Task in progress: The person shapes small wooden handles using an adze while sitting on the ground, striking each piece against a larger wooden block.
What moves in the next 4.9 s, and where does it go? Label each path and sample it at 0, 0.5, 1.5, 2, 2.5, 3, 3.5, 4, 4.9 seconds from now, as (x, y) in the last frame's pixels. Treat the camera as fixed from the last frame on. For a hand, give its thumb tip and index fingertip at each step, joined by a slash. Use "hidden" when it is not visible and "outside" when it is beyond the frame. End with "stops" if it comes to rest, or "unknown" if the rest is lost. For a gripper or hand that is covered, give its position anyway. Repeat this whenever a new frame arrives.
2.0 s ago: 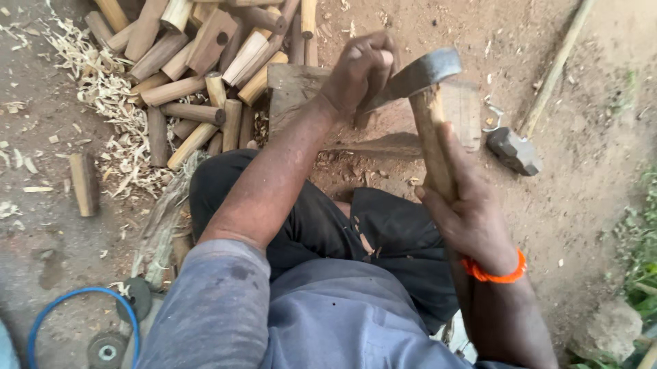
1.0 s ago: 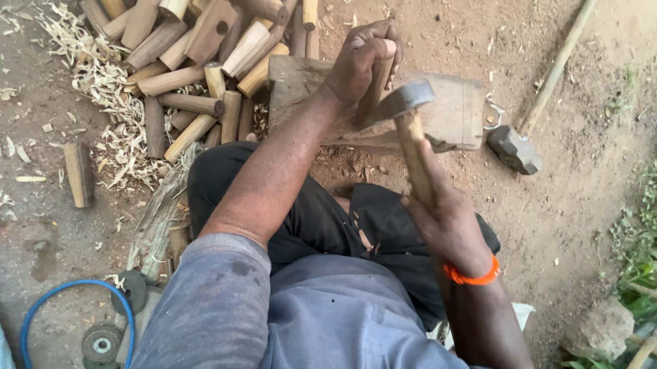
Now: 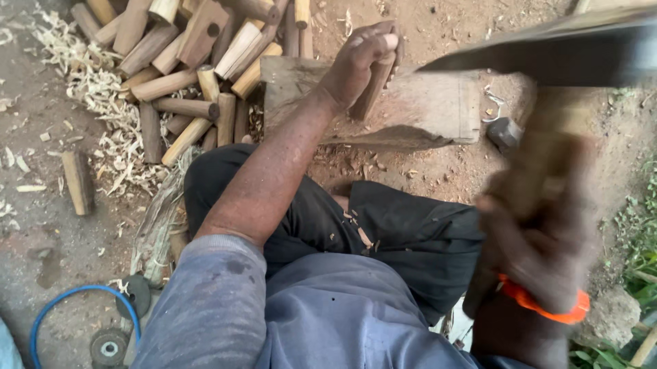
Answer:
adze with wooden handle: (542, 149) (500, 145) (480, 142) (477, 143) (430, 146) (548, 147) (564, 149) (549, 150) (507, 151)
left hand: (390, 48)/(398, 58) (387, 43)/(391, 54) (382, 42)/(389, 53) (375, 35)/(384, 42) (378, 34)/(386, 44) (385, 49)/(391, 56) (390, 48)/(395, 58) (392, 44)/(396, 57) (384, 38)/(393, 49)
right hand: (482, 210)/(568, 148) (458, 207)/(518, 147) (446, 203)/(503, 144) (440, 203)/(496, 141) (422, 197)/(449, 142) (470, 203)/(551, 144) (471, 199)/(562, 132) (464, 198)/(531, 142) (451, 209)/(509, 154)

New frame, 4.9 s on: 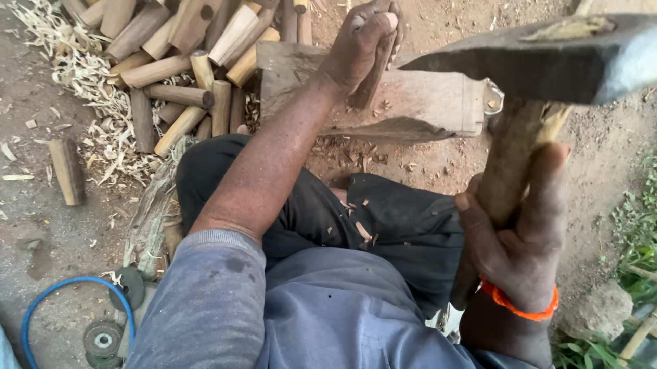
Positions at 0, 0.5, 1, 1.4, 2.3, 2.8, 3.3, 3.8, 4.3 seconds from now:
adze with wooden handle: (516, 144) (490, 146) (484, 145) (433, 136) (478, 129) (462, 123) (465, 130) (454, 132) (476, 133)
left hand: (389, 21)/(398, 33) (383, 16)/(392, 23) (379, 8)/(391, 26) (384, 4)/(393, 20) (396, 32)/(400, 44) (394, 27)/(399, 41) (405, 24)/(404, 36) (405, 31)/(399, 44) (389, 20)/(393, 30)
right hand: (455, 203)/(519, 147) (439, 201)/(489, 142) (436, 199)/(493, 135) (423, 191)/(453, 134) (450, 190)/(509, 130) (436, 183)/(486, 116) (439, 194)/(491, 133) (433, 198)/(474, 141) (444, 201)/(501, 142)

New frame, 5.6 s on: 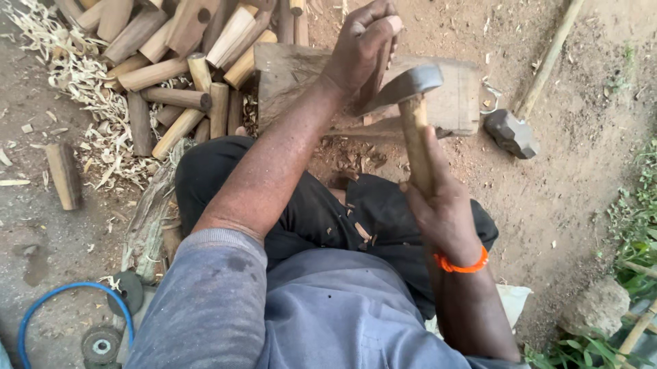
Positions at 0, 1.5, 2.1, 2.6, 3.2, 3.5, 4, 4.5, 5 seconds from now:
adze with wooden handle: (417, 139) (549, 146) (526, 149) (493, 144) (405, 143) (482, 150) (452, 148) (447, 144) (487, 136)
left hand: (397, 20)/(395, 31) (381, 27)/(388, 34) (379, 24)/(384, 34) (380, 22)/(388, 32) (383, 16)/(389, 19) (377, 11)/(381, 14) (396, 8)/(388, 15) (398, 6)/(395, 19) (405, 34)/(407, 43)
right hand: (416, 189)/(437, 130) (471, 211)/(556, 154) (447, 201)/(503, 148) (446, 202)/(503, 153) (417, 194)/(452, 132) (428, 199)/(466, 140) (430, 185)/(472, 134) (424, 185)/(470, 134) (451, 188)/(508, 124)

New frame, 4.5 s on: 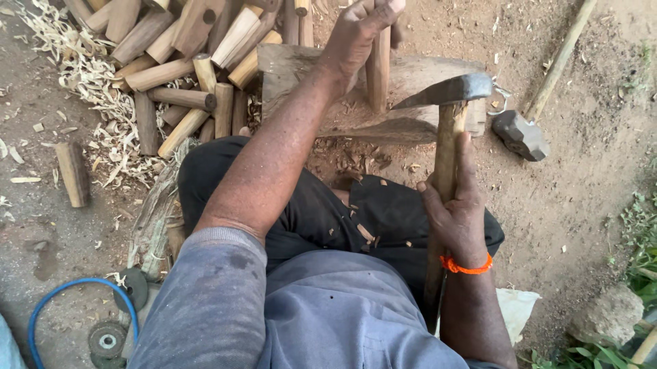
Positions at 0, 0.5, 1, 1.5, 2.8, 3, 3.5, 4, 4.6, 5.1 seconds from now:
adze with wooden handle: (448, 146) (486, 137) (520, 133) (492, 131) (470, 138) (418, 140) (445, 129) (441, 133) (461, 135) (448, 141)
small brown wooden handle: (379, 68) (383, 77) (383, 81) (379, 82) (375, 73) (379, 72) (377, 79) (376, 81) (373, 76) (371, 75)
left hand: (398, 9)/(397, 22) (404, 37)/(408, 45) (401, 43)/(405, 48) (397, 40)/(402, 48) (389, 26)/(396, 34) (394, 25)/(400, 37) (391, 34)/(398, 48) (391, 35)/(397, 49) (388, 30)/(399, 41) (385, 25)/(395, 36)
right hand: (425, 187)/(470, 135) (450, 190)/(506, 125) (457, 186)/(527, 122) (447, 192)/(507, 130) (431, 190)/(478, 127) (413, 186)/(439, 119) (427, 180)/(464, 109) (425, 182)/(461, 112) (430, 192)/(475, 130) (417, 191)/(453, 130)

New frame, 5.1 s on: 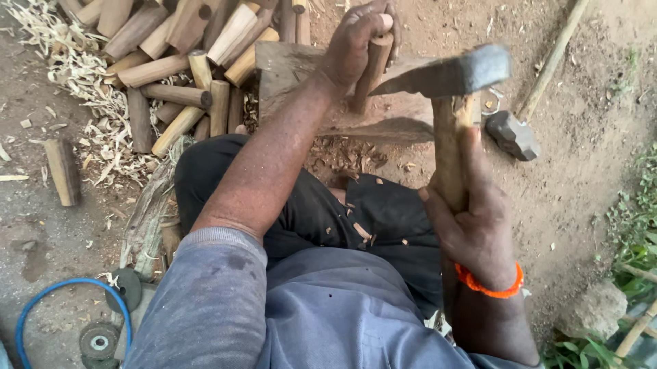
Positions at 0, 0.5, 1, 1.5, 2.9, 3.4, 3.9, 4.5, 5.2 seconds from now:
adze with wooden handle: (452, 141) (431, 143) (420, 140) (470, 126) (416, 141) (509, 132) (482, 132) (415, 135) (455, 127)
left hand: (386, 22)/(396, 33) (386, 20)/(397, 29) (392, 20)/(401, 24) (398, 37)/(406, 40) (391, 28)/(398, 31) (398, 41)/(399, 46) (396, 37)/(397, 43) (391, 26)/(395, 28) (396, 41)/(399, 45)
right hand: (419, 191)/(457, 130) (414, 191)/(444, 128) (415, 188)/(440, 127) (445, 183)/(497, 124) (415, 187)/(439, 122) (456, 183)/(524, 119) (440, 186)/(488, 124) (415, 184)/(435, 120) (436, 179)/(482, 113)

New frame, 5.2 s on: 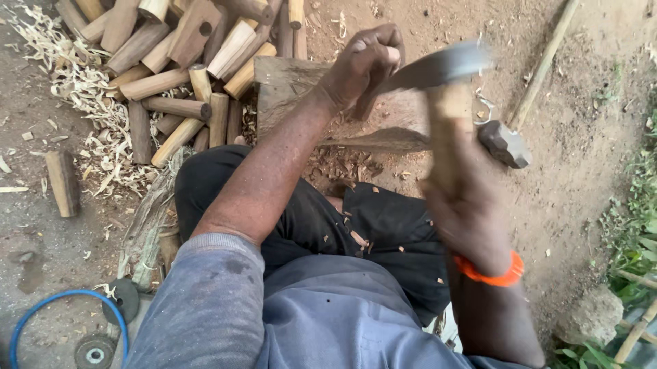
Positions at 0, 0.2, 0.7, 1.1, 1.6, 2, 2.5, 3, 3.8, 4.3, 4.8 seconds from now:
adze with wooden handle: (450, 135) (471, 131) (475, 138) (444, 137) (421, 149) (492, 133) (450, 134) (425, 140) (451, 134) (436, 139) (419, 139)
left hand: (392, 53)/(395, 58) (390, 52)/(394, 57) (391, 44)/(394, 49) (387, 37)/(390, 44) (386, 42)/(392, 48) (388, 50)/(393, 54) (387, 45)/(394, 48) (388, 43)/(393, 51) (392, 47)/(395, 52) stops
right hand: (433, 186)/(475, 122) (442, 187)/(496, 122) (441, 194)/(489, 138) (425, 193)/(460, 133) (412, 193)/(437, 136) (444, 185)/(494, 131) (425, 186)/(461, 126) (418, 188)/(446, 129) (431, 192)/(471, 132) (421, 192)/(452, 132) (414, 188)/(441, 124)

